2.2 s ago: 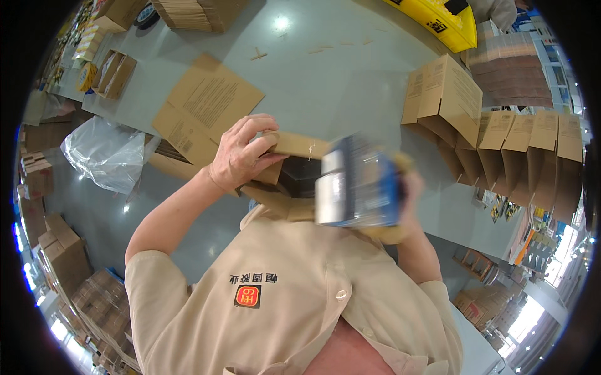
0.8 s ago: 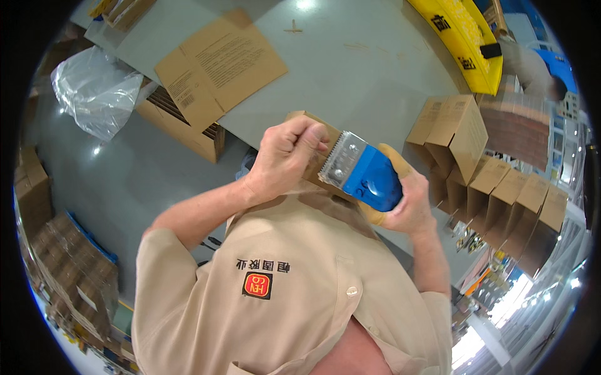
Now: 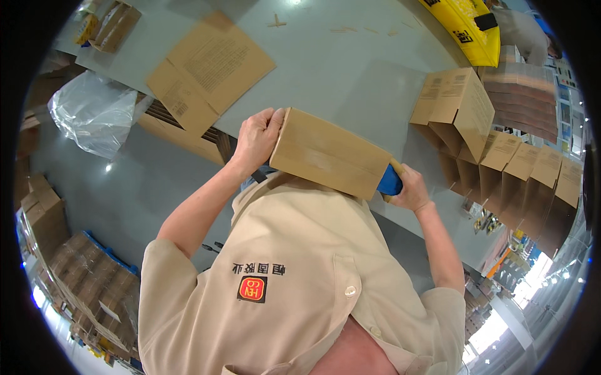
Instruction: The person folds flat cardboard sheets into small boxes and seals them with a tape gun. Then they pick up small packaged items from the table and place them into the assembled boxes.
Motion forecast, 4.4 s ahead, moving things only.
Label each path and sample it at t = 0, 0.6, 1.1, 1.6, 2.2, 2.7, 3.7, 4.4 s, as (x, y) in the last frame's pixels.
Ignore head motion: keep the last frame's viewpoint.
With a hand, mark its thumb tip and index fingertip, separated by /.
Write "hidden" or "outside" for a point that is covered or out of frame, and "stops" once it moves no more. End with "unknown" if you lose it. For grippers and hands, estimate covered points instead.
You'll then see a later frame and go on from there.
blue tape gun: (390, 181) (392, 186) (405, 179) (395, 181) (402, 222) (405, 196) (395, 90) (369, 167)
small cardboard box: (329, 155) (337, 148) (343, 157) (333, 158) (486, 118) stops
small cardboard box: (209, 72) (209, 72) (209, 72) (209, 72) (209, 72) (212, 68) (267, 152) (289, 144)
left hand: (280, 111)/(275, 127) (289, 99)/(276, 79) (325, 105)/(325, 83) (282, 150)/(303, 98) (493, 105)/(469, 82) (254, 112)/(229, 74) (219, 126)/(233, 107) (280, 105)/(278, 88)
right hand: (392, 191)/(393, 159) (392, 199)/(397, 178) (406, 179)/(402, 173) (404, 185)/(399, 184) (408, 229)/(403, 228) (409, 198)/(411, 193) (400, 92)/(408, 96) (355, 185)/(396, 150)

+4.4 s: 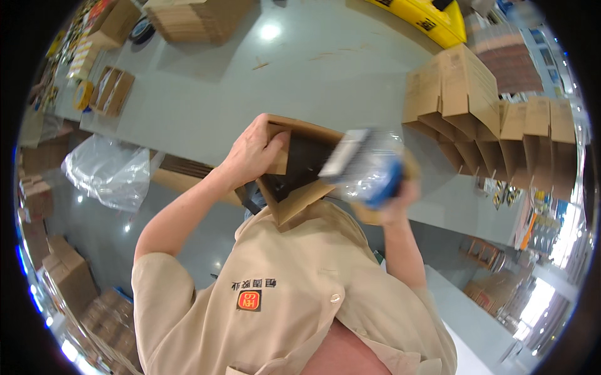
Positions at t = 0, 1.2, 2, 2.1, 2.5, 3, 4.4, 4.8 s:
blue tape gun: (368, 171) (358, 157) (315, 164) (310, 164) (374, 184) (400, 172) (392, 191) (327, 72)
small cardboard box: (296, 169) (298, 161) (269, 153) (270, 154) (311, 167) (309, 167) (489, 89) (489, 89)
left hand: (280, 138)/(275, 123) (278, 140)/(263, 109) (226, 130)/(235, 151) (234, 130)/(242, 150) (256, 140)/(253, 156) (273, 191)/(258, 141) (217, 61)/(218, 70) (147, 38)/(160, 46)
right hand: (361, 190)/(387, 150) (352, 182)/(368, 123) (343, 187)/(330, 136) (345, 190)/(332, 138) (378, 196)/(373, 169) (390, 168)/(387, 167) (392, 192)/(402, 185) (329, 71)/(340, 72)

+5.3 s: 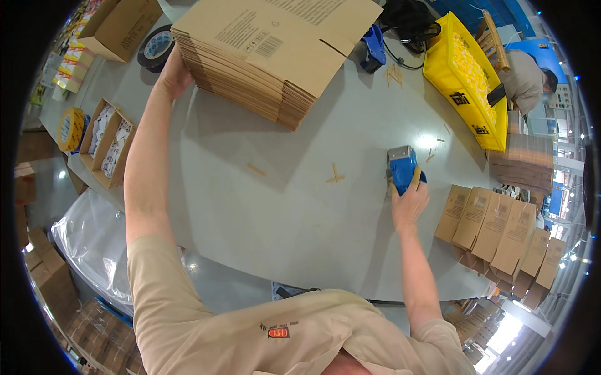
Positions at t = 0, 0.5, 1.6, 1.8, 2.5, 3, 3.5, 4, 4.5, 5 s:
stack of flat cardboard sheets: (272, 52) (264, 56) (275, 224) (291, 244) (275, 242) (355, 232) (388, 182) (276, 232) (279, 191) (268, 230)
left hand: (187, 32)/(205, 36) (189, 36)/(203, 40) (202, 282)/(194, 256) (237, 265)/(234, 247) (227, 277)/(225, 255) (278, 335)/(276, 287) (272, 331)/(317, 275) (272, 287)/(239, 259) (225, 256)/(240, 235) (184, 307)/(166, 281)
right hand: (394, 188)/(419, 172) (319, 90)/(312, 85) (338, 152)/(327, 132) (328, 163)/(315, 147) (332, 163)/(318, 159) (383, 193)/(346, 176) (441, 199)/(407, 185) (294, 150)/(301, 118) (349, 105)/(334, 111) (391, 181)/(406, 170)

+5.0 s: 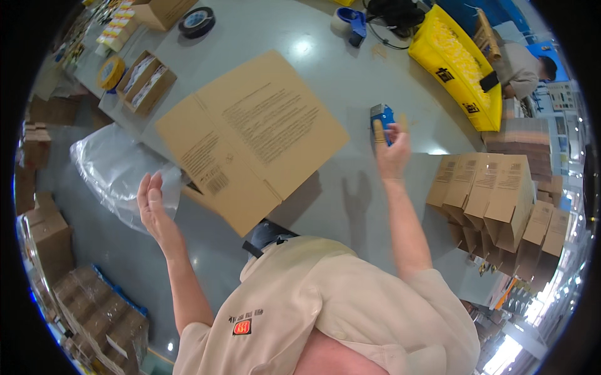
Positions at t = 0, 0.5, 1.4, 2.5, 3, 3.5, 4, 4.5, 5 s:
blue tape gun: (382, 124) (390, 134) (391, 222) (446, 275) (438, 247) (425, 268) (416, 270) (426, 273) (414, 262)
small cardboard box: (252, 139) (257, 129) (257, 131) (387, 246) (389, 268) (394, 261) (387, 257) (384, 252) (385, 251)
left hand: (165, 184)/(159, 171) (257, 202)/(233, 172) (241, 183)/(238, 169) (376, 238)/(376, 219) (381, 272)/(390, 254) (403, 252)/(399, 224) (376, 238)/(378, 251) (362, 224)/(349, 238) (354, 212)/(344, 197)
right hand: (371, 125)/(387, 121) (402, 144)/(404, 140) (410, 232)/(402, 226) (434, 283)/(460, 260) (436, 266)/(458, 243) (422, 288)/(442, 262) (421, 287)/(434, 258) (429, 284)/(436, 262) (416, 275)/(421, 263)

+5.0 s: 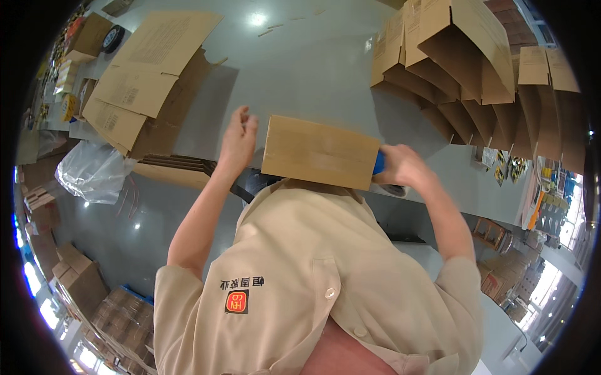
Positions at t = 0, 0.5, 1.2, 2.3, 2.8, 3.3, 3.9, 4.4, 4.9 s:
blue tape gun: (379, 163) (394, 163) (418, 202) (359, 156) (372, 103) (409, 177) (343, 129) (308, 174) (293, 160)
small cardboard box: (321, 152) (313, 149) (508, 25) (500, 33) stops
small cardboard box: hidden hidden hidden (145, 57) (297, 166) (303, 156) (304, 164) (294, 161) (271, 149)
left hand: (250, 112)/(245, 105) (260, 158)/(248, 109) unknown
right hand: (379, 176)/(384, 160) (389, 160)/(388, 159) (415, 206)/(402, 198) (353, 161)/(376, 140) (364, 110)/(389, 99) (398, 180)/(437, 138) (365, 161)/(391, 113) (347, 195)/(354, 146) (347, 194)/(347, 140)

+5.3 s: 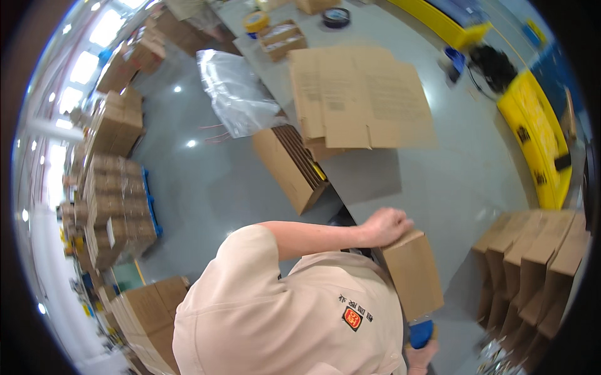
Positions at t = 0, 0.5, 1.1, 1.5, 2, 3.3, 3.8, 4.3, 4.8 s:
blue tape gun: (421, 332) (430, 307) (438, 308) (439, 261) hidden (411, 211) stops
small cardboard box: (411, 274) (411, 261) (404, 271) (420, 189) (489, 147) hidden hidden hidden hidden
long clear plastic tray: hidden hidden hidden hidden hidden (519, 322) (508, 336) (486, 342) (478, 373)
stack of assembled cardboard boxes: (531, 323) (531, 323) (531, 323) (531, 323) (531, 323) (531, 323) (531, 323) (531, 323) (553, 324)
left hand: (411, 220)/(398, 227) (422, 197)/(414, 194) (366, 238)/(392, 202) (352, 198)/(356, 131) (405, 42)/(404, 26) (427, 325)/(445, 308) (425, 360)/(436, 342) (440, 350)/(445, 337) (491, 289)/(491, 287)
right hand: (413, 339)/(439, 319) (419, 314)/(429, 306) (438, 308)/(436, 300) (446, 261)/(446, 259) (394, 219)/(412, 209) (483, 334)/(496, 338) (469, 339)/(481, 336) (439, 361)/(451, 354) unknown

